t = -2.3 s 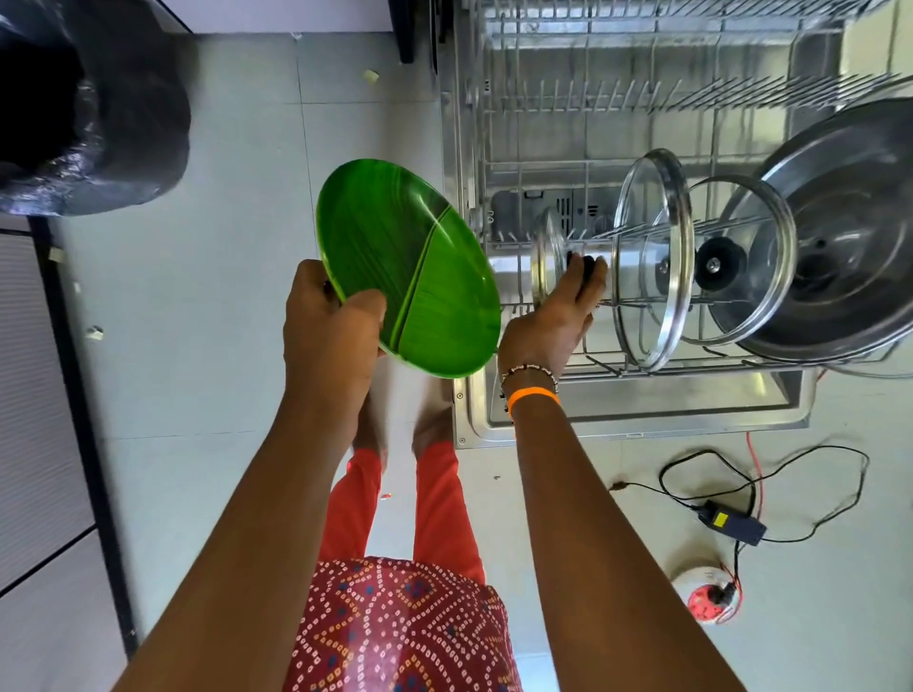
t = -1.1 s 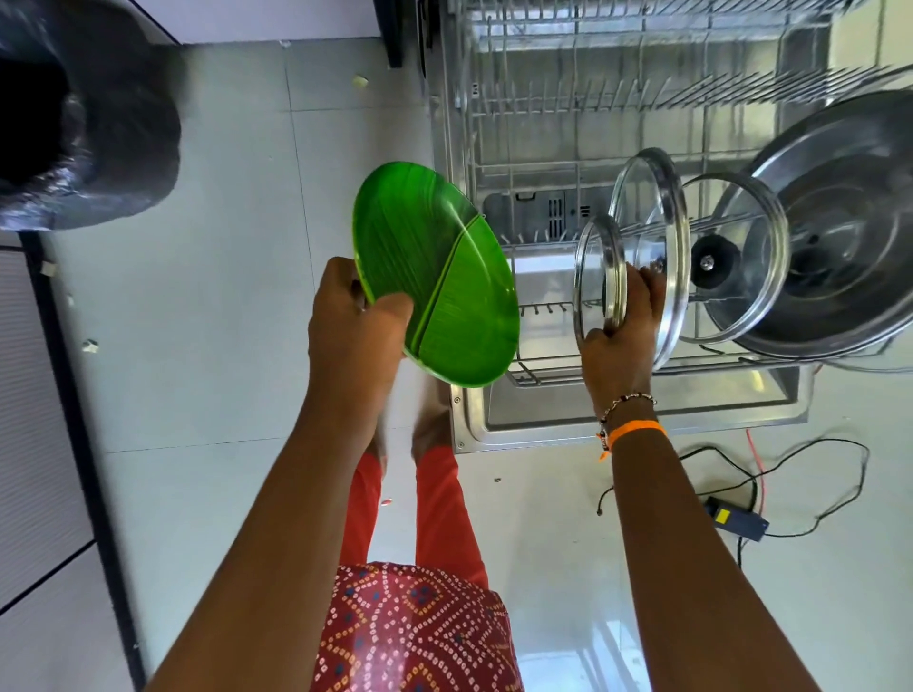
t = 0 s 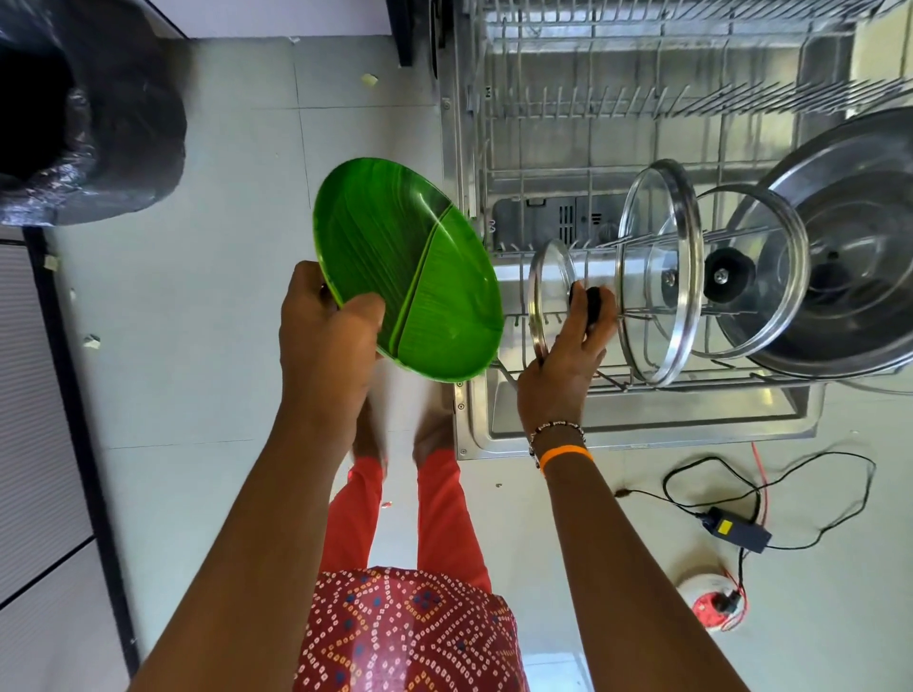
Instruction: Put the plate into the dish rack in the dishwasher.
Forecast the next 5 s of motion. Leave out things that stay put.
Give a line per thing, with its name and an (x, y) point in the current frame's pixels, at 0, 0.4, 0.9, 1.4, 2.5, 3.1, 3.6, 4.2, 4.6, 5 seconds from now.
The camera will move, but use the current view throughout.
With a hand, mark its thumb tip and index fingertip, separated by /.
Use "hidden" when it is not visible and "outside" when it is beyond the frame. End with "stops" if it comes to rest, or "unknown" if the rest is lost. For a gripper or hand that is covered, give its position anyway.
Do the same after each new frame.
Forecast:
round green plate: (408, 268) (411, 259) (441, 253) (476, 259) (501, 263) (509, 256) (775, 6) outside outside outside
small glass lid with black knob: (553, 301) (589, 284) (590, 276) (601, 269) (608, 265) stops
left hand: (372, 318)/(366, 290) (372, 306)/(367, 278) (397, 300)/(390, 275) (434, 303)/(423, 279) (460, 299)/(453, 271) (422, 258)/(433, 245) (564, 98)/(586, 104) outside/(581, 11) outside (544, 5)/(559, 12)
right hand: (550, 372)/(581, 286) (581, 349)/(619, 268) (587, 350)/(621, 261) (615, 318)/(630, 255) (603, 313)/(652, 247) (543, 325)/(548, 291) (824, 67)/outside outside (566, 82)/(630, 14) (602, 20)/(593, 19)

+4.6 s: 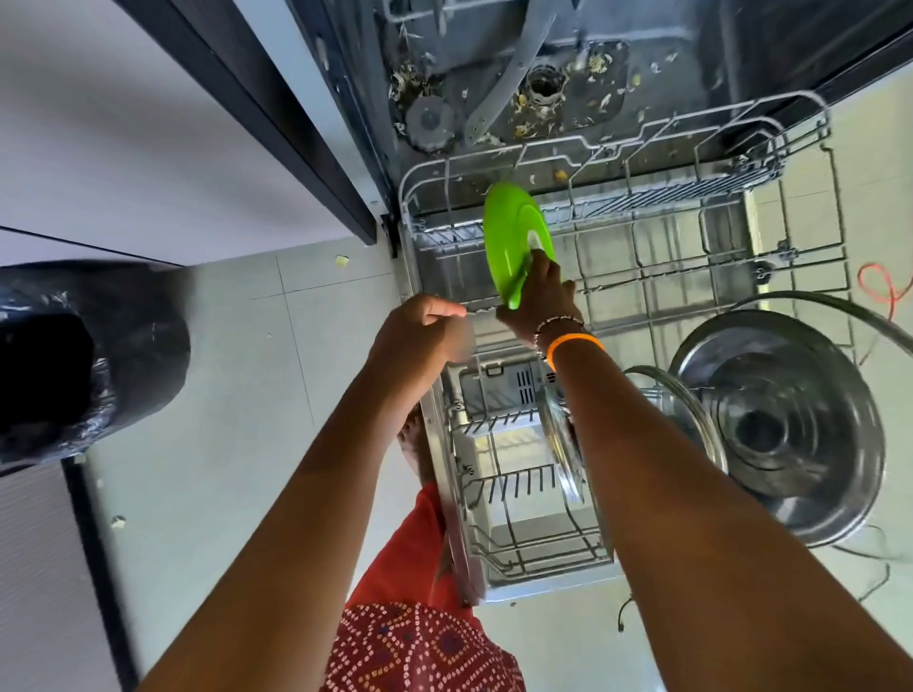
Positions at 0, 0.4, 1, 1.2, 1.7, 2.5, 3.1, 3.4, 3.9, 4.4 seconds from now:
left hand: (455, 315)/(471, 307) (449, 339)/(464, 328) unknown
right hand: (493, 314)/(537, 251) (504, 305)/(499, 295) unknown

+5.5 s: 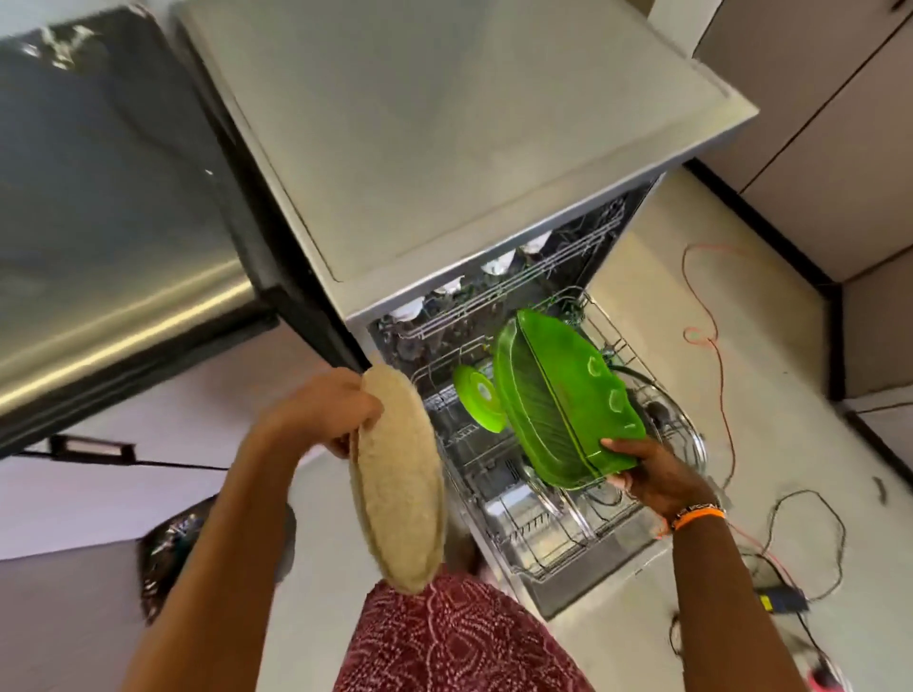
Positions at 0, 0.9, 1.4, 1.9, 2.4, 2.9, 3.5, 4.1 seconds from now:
tan speckled plate: (397, 477) (483, 392) (477, 396) (487, 393) (483, 404) (559, 346) (545, 349) (553, 343)
green leaf-shaped plate: (568, 398) (526, 368) (522, 363) (523, 373) (522, 366) stops
left hand: (371, 412)/(374, 412) (464, 387)/(467, 383) (454, 397)/(459, 391) (466, 395)/(467, 390) (467, 367)/(463, 373) (493, 386)/(490, 381) (501, 379)/(506, 378) (491, 381)/(498, 374)
right hand: (612, 453)/(589, 427) (540, 397)/(543, 379) (540, 402)/(541, 376) (546, 406)/(538, 384) (521, 396)/(513, 400) (578, 361)/(578, 347) (563, 356)/(560, 338) (531, 380)/(528, 367)

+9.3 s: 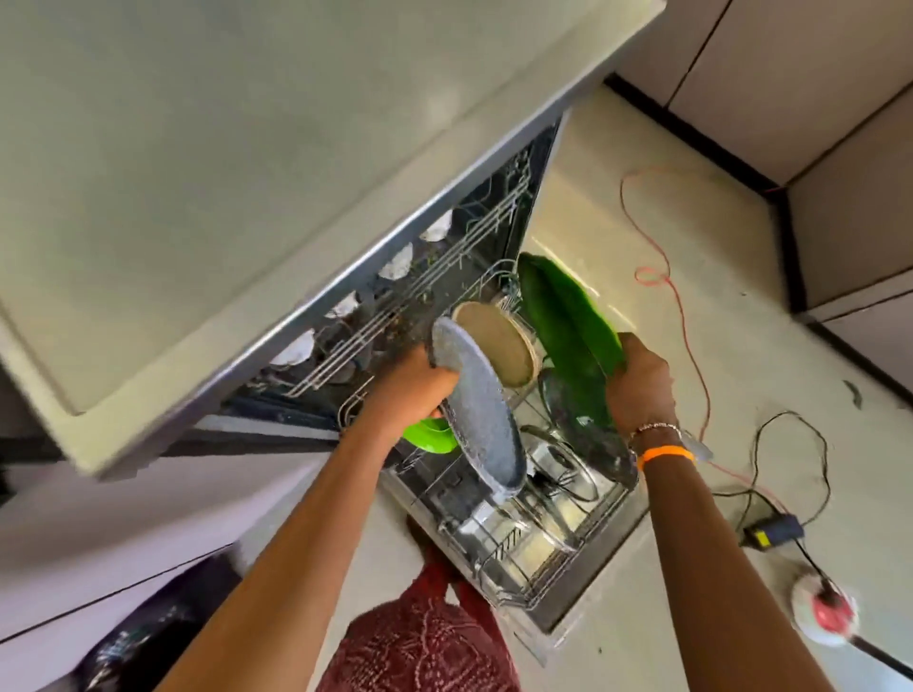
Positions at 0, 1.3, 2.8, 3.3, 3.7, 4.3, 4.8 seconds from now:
green leaf-shaped plate: (573, 337) (517, 299) (528, 319) stops
grey speckled plate: (478, 405) (446, 356) (575, 251) (540, 283) (534, 291) (523, 290) (537, 297)
left hand: (456, 374)/(460, 370) (427, 360)/(429, 352) (487, 334)/(495, 326) (496, 326)/(509, 320) (491, 333)/(504, 326) (490, 337)/(502, 332) (478, 338)/(489, 332)
right hand: (622, 367)/(617, 339) (541, 314)/(544, 298) (607, 261)/(607, 258) (562, 283)/(555, 272) (558, 295)/(550, 282) (545, 298)/(545, 271) (513, 324)/(500, 319)

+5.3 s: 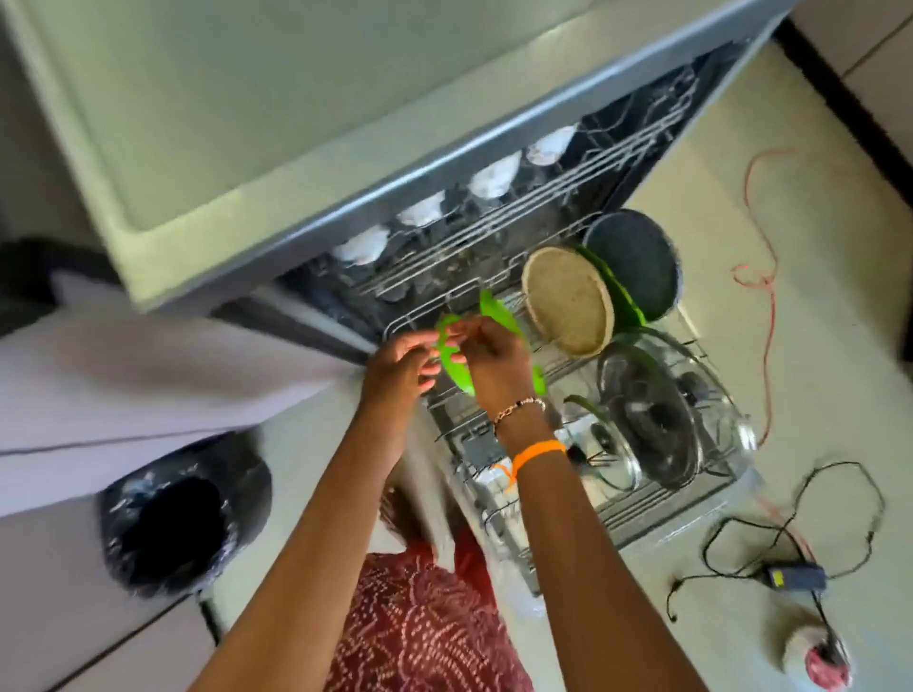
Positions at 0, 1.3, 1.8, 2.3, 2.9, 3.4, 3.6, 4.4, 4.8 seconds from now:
left hand: (427, 349)/(450, 337) outside outside outside outside unknown

